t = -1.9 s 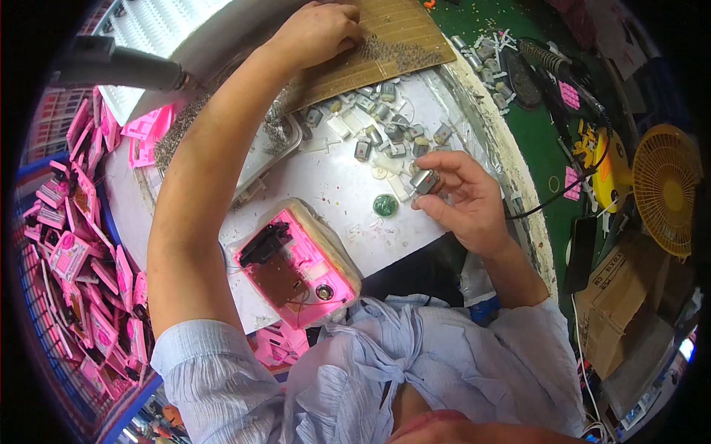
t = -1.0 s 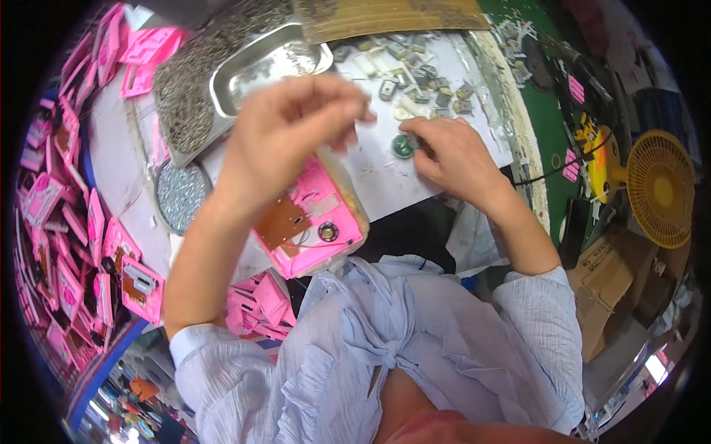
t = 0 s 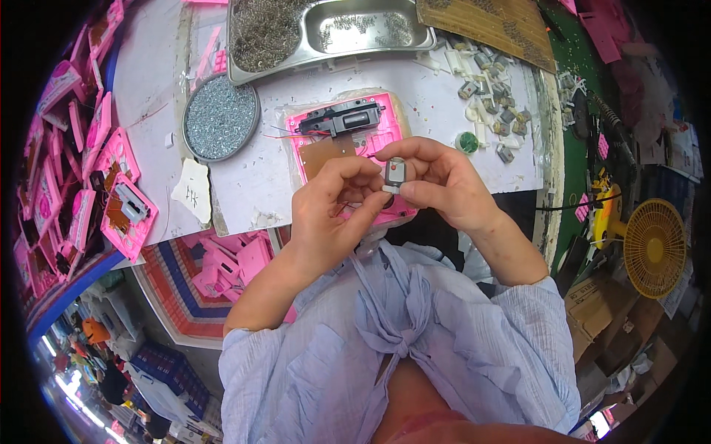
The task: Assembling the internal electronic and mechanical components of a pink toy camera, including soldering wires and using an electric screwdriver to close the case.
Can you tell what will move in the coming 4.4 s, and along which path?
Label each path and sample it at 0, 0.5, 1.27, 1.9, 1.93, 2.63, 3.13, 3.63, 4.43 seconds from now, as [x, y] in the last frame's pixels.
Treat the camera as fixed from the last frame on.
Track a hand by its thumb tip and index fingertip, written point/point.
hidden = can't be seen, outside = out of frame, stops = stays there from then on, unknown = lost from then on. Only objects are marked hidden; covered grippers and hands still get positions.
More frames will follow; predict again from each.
small silver motor: [396, 172] [396, 191] [396, 190] [389, 142] [386, 143] [386, 141] hidden hidden [382, 142]
tiny metal spring: [389, 181] [383, 195] [379, 198] hidden hidden hidden hidden hidden hidden
left hand: [382, 194]/[374, 167] [378, 197]/[378, 188] [374, 202]/[368, 187] [367, 200]/[373, 186] [366, 201]/[371, 187] [327, 176]/[322, 172] [316, 176]/[305, 154] [352, 163]/[352, 135] [364, 147]/[369, 135]
right hand: [399, 194]/[377, 154] [396, 209]/[393, 177] [408, 203]/[410, 188] [390, 152]/[394, 130] [389, 152]/[393, 130] [393, 143]/[394, 129] [339, 152]/[339, 142] [380, 149]/[374, 139] [623, 150]/[621, 142]

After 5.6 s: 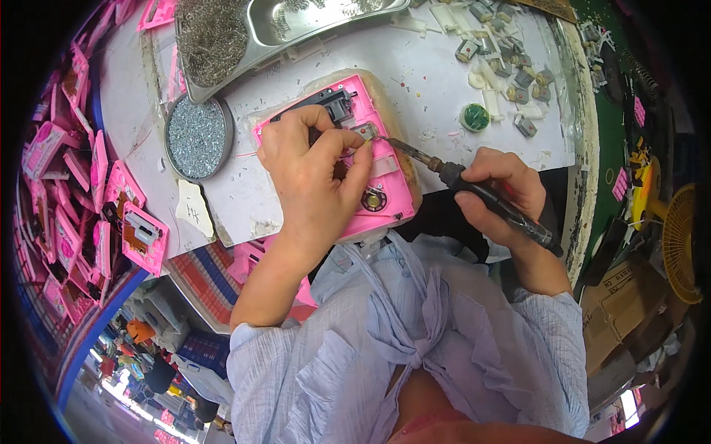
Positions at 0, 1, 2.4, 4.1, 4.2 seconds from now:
black soldering iron: [467, 185] [463, 191] [475, 172] [478, 166] [479, 166]
left hand: [363, 149]/[356, 145] [363, 147]/[356, 141] [360, 141]/[352, 136] [343, 153]/[340, 129] [348, 150]/[345, 125]
right hand: [455, 199]/[465, 174] [447, 197]/[458, 178] [450, 184]/[462, 162] [460, 173]/[474, 148] [461, 174]/[475, 149]

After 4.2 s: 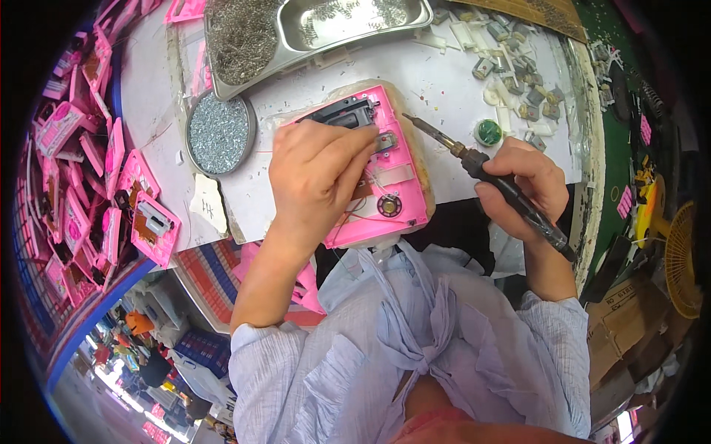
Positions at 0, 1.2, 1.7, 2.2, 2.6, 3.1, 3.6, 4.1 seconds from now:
black soldering iron: [491, 176] [477, 184] [472, 187] [481, 191] [482, 192] [484, 191] [476, 177] [368, 112]
left hand: [368, 156]/[367, 133] [380, 148]/[378, 141] [376, 147]/[377, 140] [381, 148]/[379, 145] [379, 147]/[379, 143] [378, 158]/[372, 134] [306, 163]/[298, 154] [340, 146]/[340, 139]
right hand: [473, 186]/[488, 162] [459, 189]/[469, 169] [457, 193]/[466, 175] [464, 195]/[475, 179] [465, 195]/[477, 180] [469, 195]/[482, 177] [459, 184]/[473, 162] [349, 137]/[327, 86]

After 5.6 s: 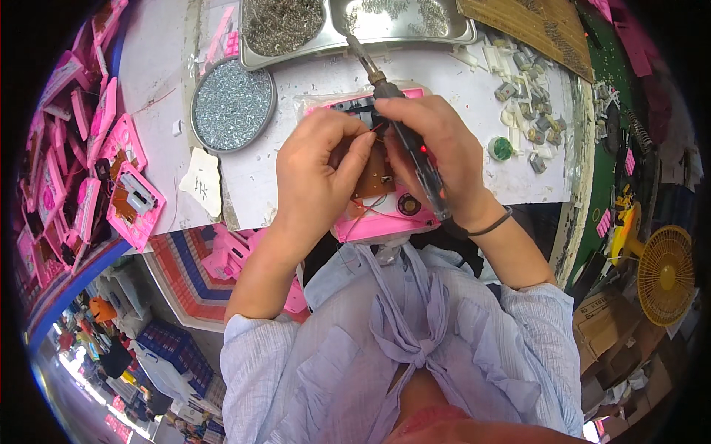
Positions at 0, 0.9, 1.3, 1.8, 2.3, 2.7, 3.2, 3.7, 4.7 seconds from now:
black soldering iron: [402, 124] [461, 191] [458, 188] [464, 189] [461, 188] [460, 187] [459, 187] [466, 187] [459, 181]
right hand: [387, 148]/[385, 103] [448, 193]/[453, 170] [444, 188]/[446, 169] [453, 189]/[452, 172] [450, 189]/[450, 173] [448, 187]/[447, 171] [445, 186]/[445, 169] [454, 190]/[454, 171] [444, 178]/[447, 164]

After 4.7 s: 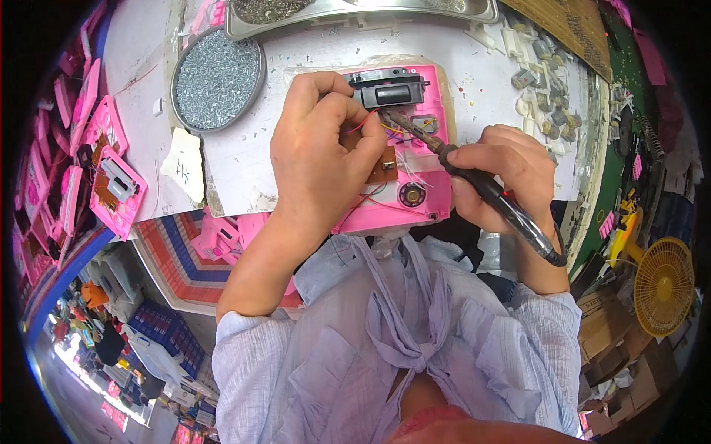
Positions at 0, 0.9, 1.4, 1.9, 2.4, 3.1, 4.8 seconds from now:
black soldering iron: [472, 174] [482, 178] [486, 183] [509, 191] [531, 185] [509, 217] [516, 218]
left hand: [368, 118]/[356, 119] [370, 120]/[358, 120] [366, 123]/[358, 117] [383, 160]/[380, 141] [401, 162]/[398, 154] [389, 184]/[395, 174] [392, 186]/[402, 178]
right hand: [454, 169]/[461, 154] [467, 177]/[471, 158] [465, 181]/[471, 163] [490, 187]/[501, 168] [518, 191]/[534, 162] [492, 221]/[488, 203] [500, 223]/[497, 205]

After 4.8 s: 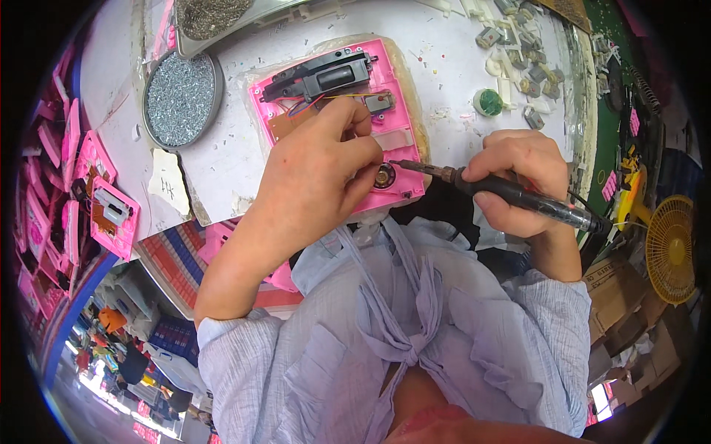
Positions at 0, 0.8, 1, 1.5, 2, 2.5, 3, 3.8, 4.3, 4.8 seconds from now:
black soldering iron: [494, 186] [490, 186] [494, 185] [668, 206] [650, 113] [650, 113] [650, 113] [650, 113] hidden hidden
left hand: [362, 171]/[369, 161] [378, 166]/[378, 153] [378, 166]/[376, 154] [364, 165]/[369, 156] [340, 178]/[351, 161] [338, 173]/[343, 154] [343, 133]/[352, 108] [338, 108]/[346, 92] [358, 111]/[364, 89] [325, 91]/[333, 31]
right hand: [481, 194]/[473, 174] [467, 191]/[460, 171] [470, 189]/[462, 167] [670, 192]/[674, 189] [650, 129]/[643, 115] [385, 186]/[393, 171] [381, 100]/[407, 92] [447, 27]/[446, 21] unknown

